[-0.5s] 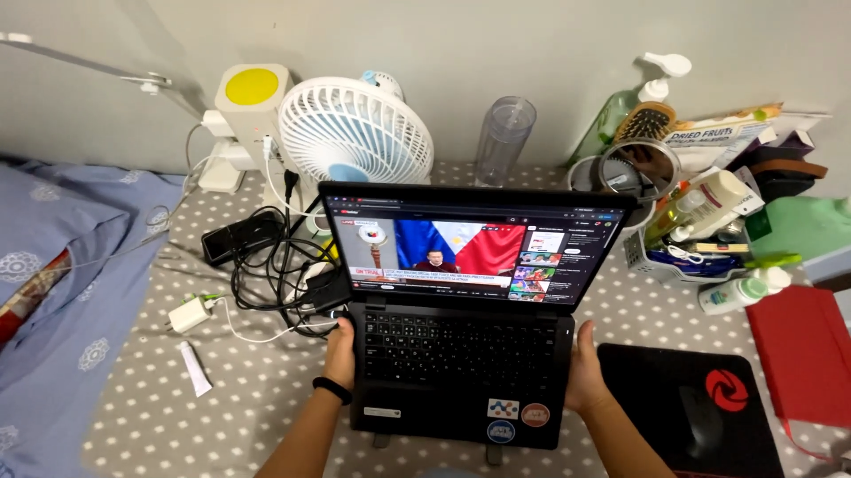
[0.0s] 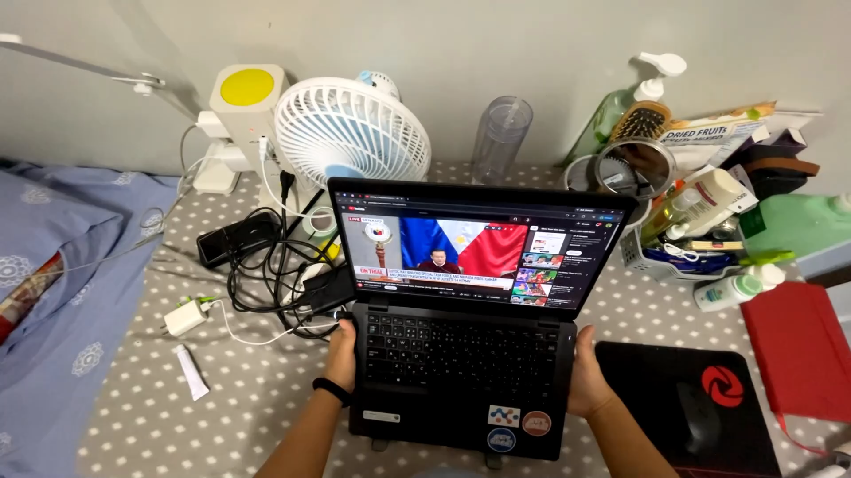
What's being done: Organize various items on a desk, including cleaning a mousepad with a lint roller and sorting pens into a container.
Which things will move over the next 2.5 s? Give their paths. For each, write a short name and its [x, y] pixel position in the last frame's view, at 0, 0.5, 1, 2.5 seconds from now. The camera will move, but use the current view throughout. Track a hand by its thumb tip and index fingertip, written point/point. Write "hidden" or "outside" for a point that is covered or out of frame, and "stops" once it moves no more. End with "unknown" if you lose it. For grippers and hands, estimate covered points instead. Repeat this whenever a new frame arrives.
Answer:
black laptop with stickers: [468, 313] [469, 319] [465, 317] [286, 344]
left hand: [342, 319]/[372, 322] [344, 322]/[371, 328] [342, 320]/[371, 327] [138, 395]/[201, 372]
right hand: [593, 323]/[525, 333] [591, 329]/[525, 336] [587, 333]/[526, 338] [444, 323]/[408, 331]

